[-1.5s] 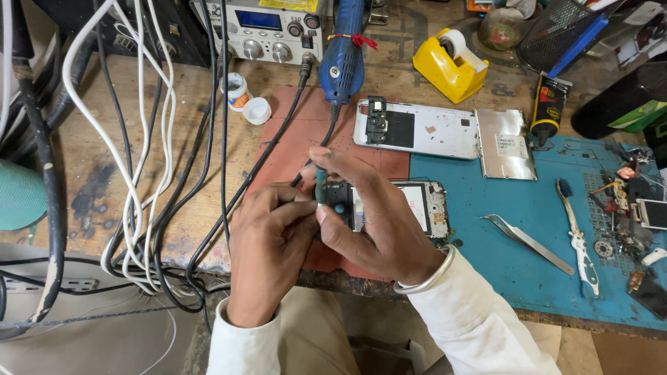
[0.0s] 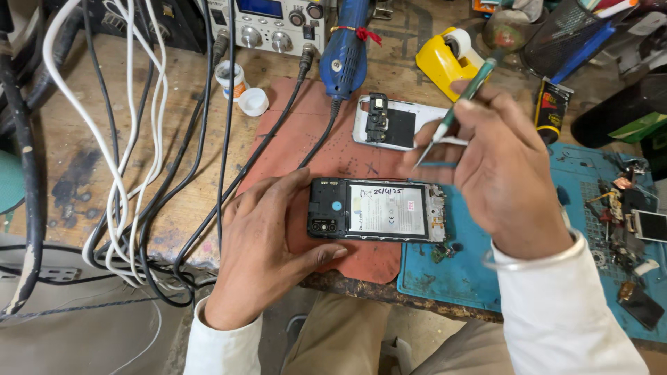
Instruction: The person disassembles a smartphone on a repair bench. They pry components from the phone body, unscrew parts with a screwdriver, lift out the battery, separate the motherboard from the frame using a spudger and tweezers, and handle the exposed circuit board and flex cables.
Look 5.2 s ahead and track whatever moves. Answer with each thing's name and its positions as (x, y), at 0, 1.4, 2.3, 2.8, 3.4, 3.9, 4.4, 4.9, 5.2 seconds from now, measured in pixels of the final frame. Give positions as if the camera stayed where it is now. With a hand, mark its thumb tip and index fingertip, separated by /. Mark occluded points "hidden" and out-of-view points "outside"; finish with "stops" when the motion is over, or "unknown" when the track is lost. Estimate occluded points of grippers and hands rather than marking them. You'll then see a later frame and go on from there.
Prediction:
smartphone body with circuit board: (377, 210) (359, 209) (359, 211) (359, 211) (366, 209) (362, 203) (361, 209) stops
green precision screwdriver: (454, 112) (394, 179) (397, 183) (395, 183) (391, 194) (363, 203) (395, 202) (397, 211) (398, 214)
white-labelled phone battery: (387, 209) (366, 206) (369, 205) (369, 205) (380, 204) (377, 200) (377, 205) stops
left hand: (342, 254)/(307, 175) (334, 251)/(275, 150) (302, 266)/(254, 144) (248, 199)/(235, 139) (323, 249)/(305, 165) stops
right hand: (473, 108)/(453, 94) (415, 177)/(397, 171) (418, 184)/(399, 169) (418, 183)/(398, 167) (420, 194)/(396, 174) (391, 207)/(371, 187) (421, 202)/(403, 186) (423, 211)/(405, 189) (426, 213)/(406, 191)

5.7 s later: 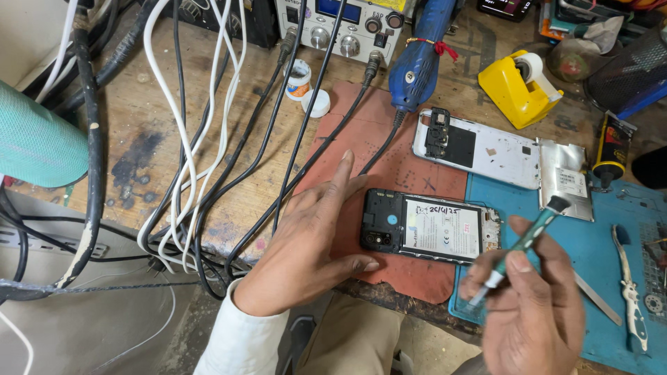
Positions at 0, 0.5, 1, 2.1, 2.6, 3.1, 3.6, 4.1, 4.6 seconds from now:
smartphone body with circuit board: (429, 228) (431, 228) (437, 234) (442, 233) (416, 238) (428, 253) (428, 260) stops
green precision screwdriver: (517, 251) (589, 244) (589, 260) stops
curved metal tweezers: (594, 297) (594, 297) (594, 297) (594, 297) (594, 297) (579, 281) (557, 267) (546, 256) (540, 254)
black plastic motherboard cover: (382, 220) (383, 221) (384, 229) (382, 229) (413, 172) (437, 186) (451, 195) stops
white-labelled phone battery: (442, 229) (442, 230) (448, 236) (451, 235) (414, 249) (419, 258) (419, 265) (422, 267) (424, 269)
left hand: (376, 270)/(344, 150) (372, 261)/(356, 160) (368, 269)/(362, 173) (348, 276)/(362, 183) (403, 219)/(453, 199) (372, 208)/(456, 206) (382, 209)/(463, 205) (391, 207)/(468, 213) (401, 208)/(477, 217)
right hand: (518, 258)/(513, 224) (591, 262)/(620, 244) (471, 256)/(537, 222) (493, 250)/(552, 212) (455, 303)/(469, 275) (569, 292)/(583, 279) (521, 274)/(528, 242) (502, 259)/(512, 231) (496, 256)/(512, 232)

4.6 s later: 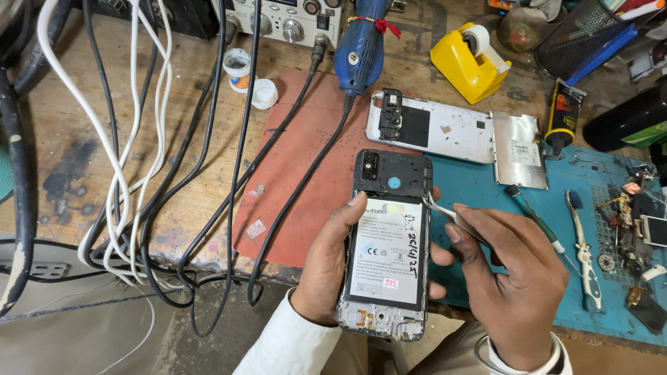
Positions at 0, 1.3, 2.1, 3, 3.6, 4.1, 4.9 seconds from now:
smartphone body with circuit board: (387, 245) (392, 242) (366, 223) (382, 232) stops
curved metal tweezers: (467, 226) (481, 310) (530, 282) (543, 258) (413, 123) (403, 123) (401, 116)
black plastic motherboard cover: (394, 174) (309, 162) stops
white-labelled phone battery: (388, 251) (394, 256) (374, 236) (388, 247) (390, 239) stops
left hand: (355, 193)/(430, 195) (357, 221)/(386, 201) (323, 216)/(359, 193) (336, 215)/(384, 183) (336, 206)/(378, 179) (334, 204)/(377, 178) (335, 206)/(375, 185)
right hand: (452, 231)/(464, 207) (426, 302)/(467, 300) (461, 278)/(511, 278) (482, 263)/(501, 253) (413, 163)/(405, 134) (409, 165)/(398, 134) (410, 155)/(399, 133)

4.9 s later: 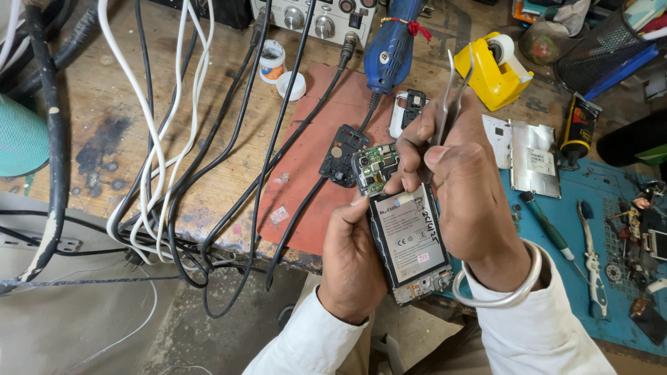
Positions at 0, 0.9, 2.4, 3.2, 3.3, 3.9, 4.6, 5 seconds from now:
curved metal tweezers: (448, 109) (452, 165) hidden (550, 252) (531, 253) (528, 274) (519, 294) (519, 294)
white-labelled phone battery: (409, 235) (399, 250) (549, 253) (494, 248) (486, 246) (492, 217) stops
left hand: (356, 200)/(397, 182) (348, 189)/(398, 171) (383, 213)/(399, 166) (297, 197)/(384, 158) (295, 196)/(388, 158) (295, 196)/(387, 161) (293, 195)/(396, 164) (293, 195)/(395, 166)
right hand: (440, 152)/(429, 131) (385, 198)/(437, 173) (627, 270)/(535, 199) (478, 264)/(538, 251) (464, 259)/(525, 247) (471, 260)/(507, 271) (484, 282)/(493, 296) (479, 290)/(493, 293)

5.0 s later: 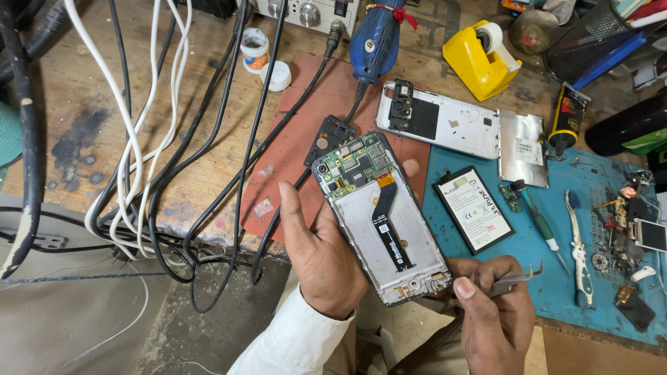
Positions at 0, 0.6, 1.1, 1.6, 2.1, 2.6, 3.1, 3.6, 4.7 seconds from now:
smartphone body with circuit board: (381, 218) (382, 217) (382, 218) (402, 203) (447, 171) (441, 186) (444, 177) (434, 195) (428, 202)
curved metal tweezers: (505, 283) (506, 283) (504, 284) (539, 263) (624, 114) (595, 115) (623, 178) (508, 299) (612, 177)
black and orange flex cable: (387, 224) (387, 224) (387, 224) (407, 206) (450, 175) (442, 187) (444, 180) (434, 201) (423, 214)
left hand: (277, 187)/(381, 156) (280, 186)/(382, 154) (281, 186)/(380, 152) (276, 187)/(379, 158) (368, 186)/(430, 183) (378, 190)/(433, 189) (291, 179)/(403, 163) (408, 221)/(398, 159) (392, 233)/(404, 167)
right hand: (466, 280)/(480, 283) (462, 283)/(480, 284) (459, 282)/(479, 285) (481, 260)/(520, 256) (536, 115)/(584, 142) (506, 117)/(550, 142) (557, 157)/(604, 167) (464, 290)/(495, 299) (571, 206)/(580, 187)

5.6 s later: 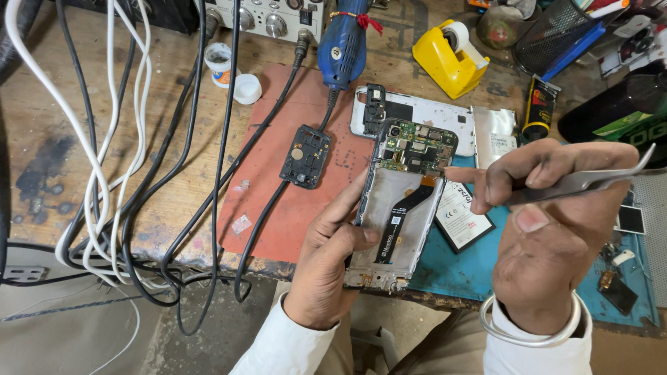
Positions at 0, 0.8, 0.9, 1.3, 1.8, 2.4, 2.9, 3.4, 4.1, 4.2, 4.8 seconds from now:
curved metal tweezers: (578, 182) (584, 179) (580, 179) (573, 170) (576, 175) (594, 229) (553, 249) (469, 256) (454, 254) (453, 256) (493, 237)
black and orange flex cable: (398, 216) (397, 216) (398, 217) (398, 216) (419, 237) (415, 312) (397, 325) (389, 334) (377, 299) (375, 314) (424, 313)
left hand: (371, 239)/(377, 172) (369, 239)/(377, 170) (369, 238)/(377, 171) (366, 238)/(375, 173) (369, 239)/(374, 174) (391, 257)/(373, 167) (388, 262)/(372, 169) (387, 264)/(372, 171) (377, 270)/(378, 178) (377, 269)/(377, 176) (396, 253)/(382, 170)
right hand: (512, 203)/(552, 183) (522, 204)/(554, 187) (522, 206)/(553, 187) (530, 195)/(551, 172) (537, 204)/(549, 184) (570, 233)/(580, 224) (476, 242)/(516, 245) (408, 266)/(446, 257) (397, 266)/(434, 257) (399, 269)/(434, 257) (440, 247)/(467, 249)

